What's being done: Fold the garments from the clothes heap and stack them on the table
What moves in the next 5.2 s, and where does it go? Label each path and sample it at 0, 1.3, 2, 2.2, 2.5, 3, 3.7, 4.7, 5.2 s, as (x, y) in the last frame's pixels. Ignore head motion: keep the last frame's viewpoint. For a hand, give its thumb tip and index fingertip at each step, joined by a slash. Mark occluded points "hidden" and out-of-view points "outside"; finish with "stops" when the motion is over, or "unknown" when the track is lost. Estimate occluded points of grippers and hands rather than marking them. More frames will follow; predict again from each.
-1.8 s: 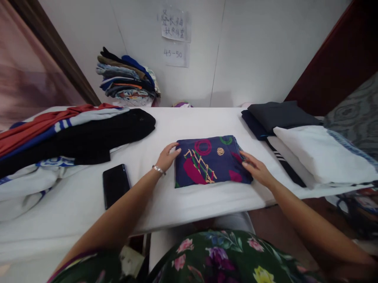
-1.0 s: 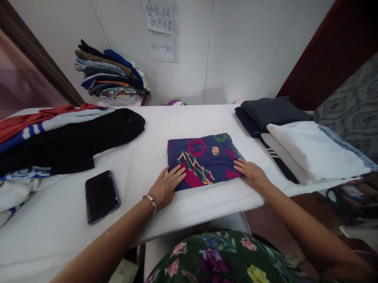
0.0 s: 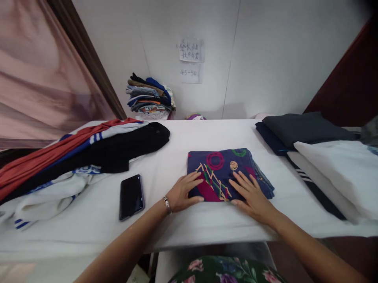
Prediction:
navy patterned garment: (224, 174) (222, 175) (224, 169) (227, 169) (226, 166) (226, 164) (226, 165) (225, 165) (226, 170)
left hand: (200, 195)/(203, 178) (198, 162)/(187, 154) (202, 163)/(193, 154) (210, 169)/(203, 157) (229, 202)/(231, 187) (221, 196)/(227, 183) (219, 196)/(225, 186) (227, 199)/(225, 187) (217, 173)/(216, 170)
right hand: (233, 200)/(228, 180) (254, 172)/(252, 166) (266, 164)/(263, 161) (264, 183)/(258, 179) (255, 186)/(252, 187) (260, 175)/(257, 172) unknown

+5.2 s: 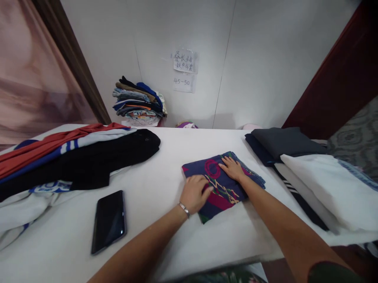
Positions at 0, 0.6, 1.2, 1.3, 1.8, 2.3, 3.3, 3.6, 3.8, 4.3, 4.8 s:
left hand: (211, 187)/(210, 183) (187, 165)/(188, 162) (187, 168)/(186, 169) (187, 167)/(186, 169) (185, 167)/(187, 165) (220, 197)/(218, 182) (217, 195)/(216, 182) (217, 195)/(216, 182) (217, 194)/(217, 182) (215, 190)/(214, 181) (212, 186)/(213, 181)
right hand: (219, 164)/(221, 159) (221, 154)/(224, 155) (222, 156)/(223, 152) (220, 159)/(220, 154) (242, 161)/(240, 160) (255, 172)/(254, 175) (221, 172)/(221, 164) (240, 182)/(239, 176) (256, 196)/(256, 192) (242, 188)/(236, 189) (236, 177)/(228, 179)

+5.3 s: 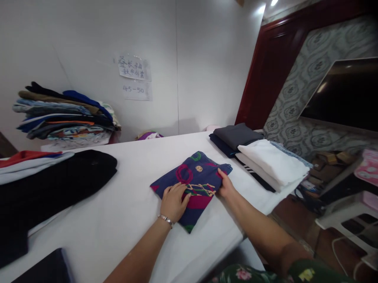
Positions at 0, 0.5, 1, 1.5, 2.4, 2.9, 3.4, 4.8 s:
navy patterned garment: (191, 186) (194, 187) (197, 187) (195, 189) (195, 190) (195, 188) (195, 187) (194, 177)
left hand: (189, 194)/(189, 188) (188, 194)/(189, 189) (172, 183)/(167, 178) (156, 182)/(156, 178) (157, 184)/(159, 183) (180, 185)/(177, 177) (181, 187)/(177, 179) (164, 178)/(164, 176)
right hand: (217, 169)/(211, 171) (222, 171)/(222, 168) (225, 170)/(228, 165) (202, 157)/(202, 153) (201, 158)/(202, 154) (209, 179)/(206, 171) (235, 181)/(234, 179) (209, 169)/(204, 168)

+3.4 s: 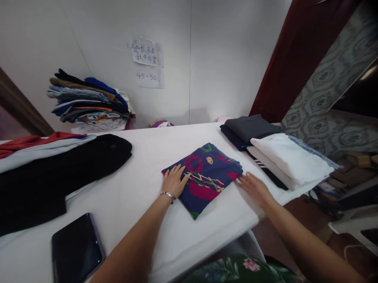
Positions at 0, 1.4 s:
navy patterned garment: (202, 176) (202, 166)
left hand: (189, 174)/(186, 167) (173, 164)/(173, 163)
right hand: (244, 174)/(242, 171) (218, 160)/(212, 158)

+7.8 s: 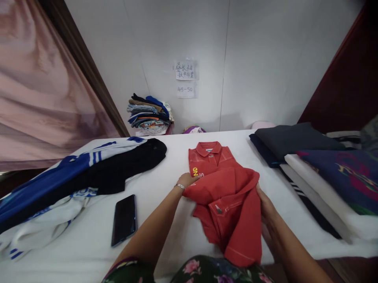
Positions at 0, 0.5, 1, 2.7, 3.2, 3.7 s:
red button-up jacket: (226, 195) (217, 191) (220, 192) hidden hidden (209, 186)
left hand: (200, 177)/(194, 182) (167, 134)/(170, 137) (162, 161)/(157, 168) unknown
right hand: (254, 184)/(241, 185) (256, 189)/(246, 190) (269, 176)/(265, 173) unknown

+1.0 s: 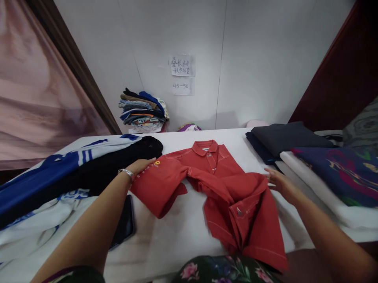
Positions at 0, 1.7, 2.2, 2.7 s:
red button-up jacket: (219, 189) hidden hidden (207, 183)

